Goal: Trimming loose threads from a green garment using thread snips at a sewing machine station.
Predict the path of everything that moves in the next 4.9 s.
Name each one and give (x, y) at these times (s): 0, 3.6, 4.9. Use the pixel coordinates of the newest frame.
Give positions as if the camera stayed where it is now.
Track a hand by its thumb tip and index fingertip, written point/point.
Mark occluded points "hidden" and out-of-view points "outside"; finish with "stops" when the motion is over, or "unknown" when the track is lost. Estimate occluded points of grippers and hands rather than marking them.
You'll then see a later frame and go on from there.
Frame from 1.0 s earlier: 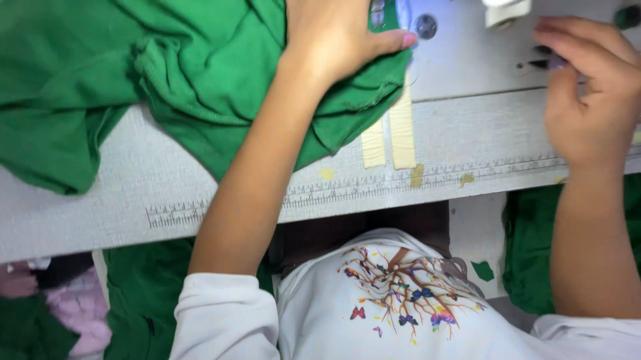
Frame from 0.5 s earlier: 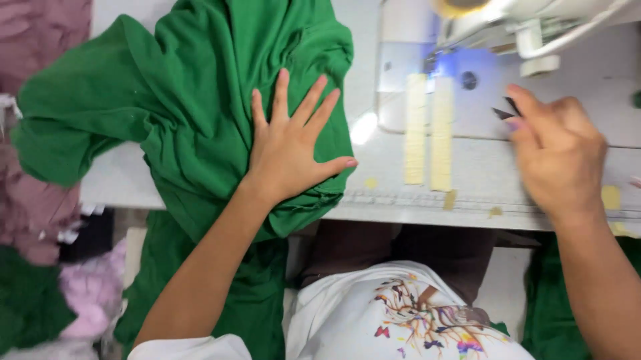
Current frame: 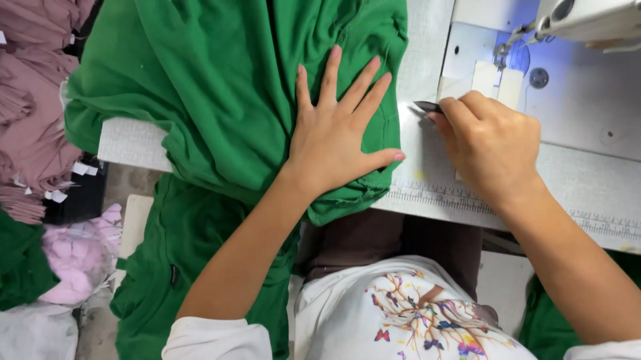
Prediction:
green garment: (250, 100) (628, 350) hidden
purple thread snips: (433, 108) (640, 207) (640, 207)
bundle of green garments: (551, 315) hidden outside
right hand: (438, 108)/(449, 117) outside (590, 344)/outside

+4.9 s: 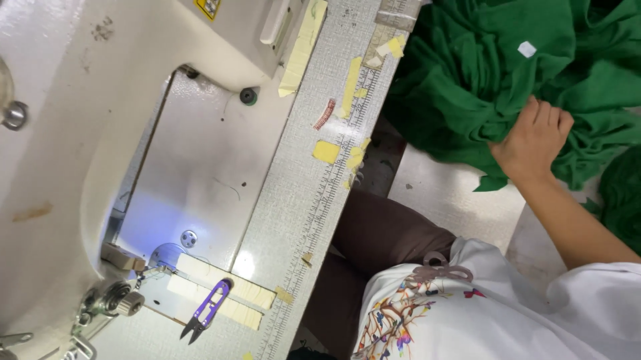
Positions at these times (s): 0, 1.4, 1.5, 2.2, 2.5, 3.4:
purple thread snips: (206, 310) hidden hidden hidden hidden outside
bundle of green garments: (521, 85) outside outside outside outside outside
left hand: (339, 349)/(338, 357) outside outside outside outside outside

